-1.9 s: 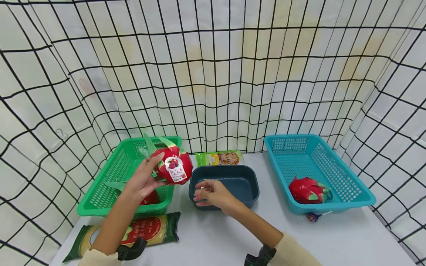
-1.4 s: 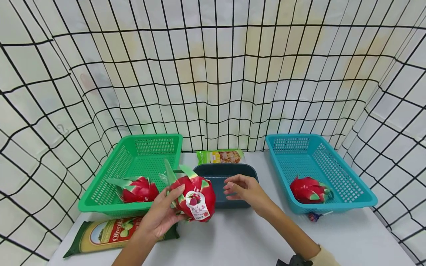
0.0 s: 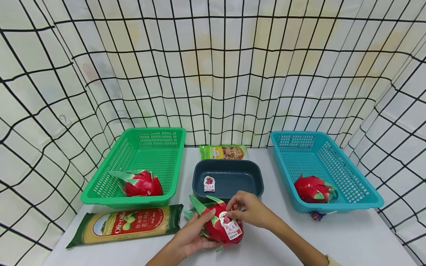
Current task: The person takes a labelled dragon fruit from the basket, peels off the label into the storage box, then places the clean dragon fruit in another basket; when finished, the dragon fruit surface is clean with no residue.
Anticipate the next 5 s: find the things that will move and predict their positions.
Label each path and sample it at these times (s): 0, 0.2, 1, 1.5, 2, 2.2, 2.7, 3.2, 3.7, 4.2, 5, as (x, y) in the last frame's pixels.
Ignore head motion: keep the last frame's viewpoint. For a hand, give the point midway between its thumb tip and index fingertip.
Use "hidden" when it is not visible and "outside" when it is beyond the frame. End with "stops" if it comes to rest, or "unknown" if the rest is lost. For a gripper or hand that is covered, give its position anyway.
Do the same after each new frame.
white fruit label sticker: (230, 225) (230, 225) (230, 228) (229, 227) (231, 227) (235, 228) (233, 190) (228, 183) stops
right hand: (218, 212) (219, 212) (219, 216) (219, 215) (223, 214) (226, 213) (228, 182) (222, 177) (220, 182) stops

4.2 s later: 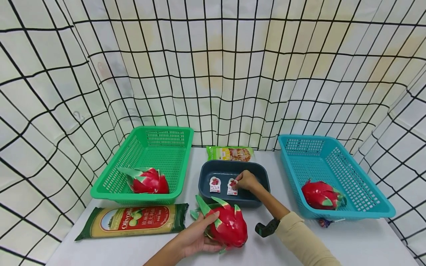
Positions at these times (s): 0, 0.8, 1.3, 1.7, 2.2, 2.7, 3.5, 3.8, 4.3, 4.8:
red dragon fruit: (228, 225) (228, 226) (228, 225) (228, 226) (228, 226) (227, 226) (224, 228) (224, 230) (228, 239) (231, 233)
left hand: (206, 212) (206, 213) (206, 213) (205, 213) (205, 214) (206, 213) (205, 213) (204, 214) (211, 220) (214, 206)
right hand: (226, 185) (227, 184) (227, 184) (227, 184) (227, 183) (227, 183) (231, 176) (235, 173) (274, 154) unknown

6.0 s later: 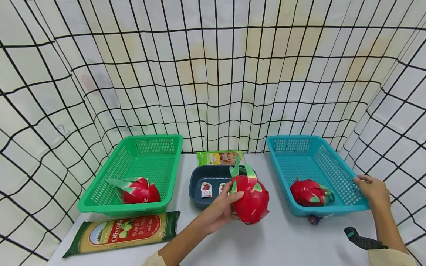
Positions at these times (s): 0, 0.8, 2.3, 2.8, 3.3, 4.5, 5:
red dragon fruit: (250, 198) (283, 168) (308, 165) (319, 171) (318, 171) (314, 170) (314, 170)
left hand: (234, 187) (268, 158) (294, 156) (308, 166) (307, 168) (296, 170) (301, 193)

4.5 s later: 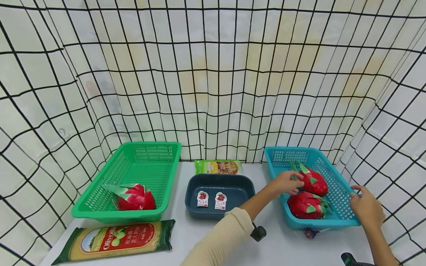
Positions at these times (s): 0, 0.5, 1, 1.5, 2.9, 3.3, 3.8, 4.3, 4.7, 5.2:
left hand: (293, 181) (297, 204) (270, 208) (229, 194) (111, 167) (122, 180) (130, 184) (125, 183) unknown
right hand: (345, 190) (347, 191) (347, 191) (335, 174) (165, 190) (158, 194) stops

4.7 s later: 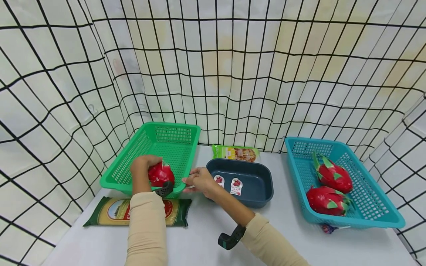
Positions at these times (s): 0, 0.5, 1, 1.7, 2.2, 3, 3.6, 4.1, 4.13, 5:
red dragon fruit: (160, 175) (162, 177) (161, 167) (163, 154) (155, 145) (151, 138) stops

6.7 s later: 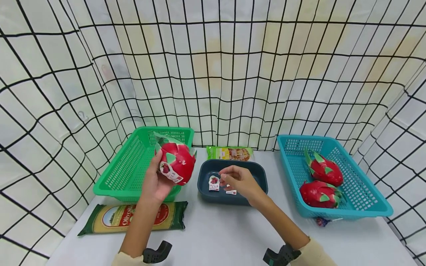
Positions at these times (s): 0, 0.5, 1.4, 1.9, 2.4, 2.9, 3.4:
red dragon fruit: (176, 163) (200, 188) (223, 223) (226, 220) stops
white fruit label sticker: (170, 173) (199, 197) (230, 225) (235, 224) (235, 225) stops
left hand: (157, 151) (180, 173) (205, 201) (207, 203) stops
right hand: (213, 175) (222, 181) (219, 208) (223, 211) (223, 212) (222, 214) (224, 216)

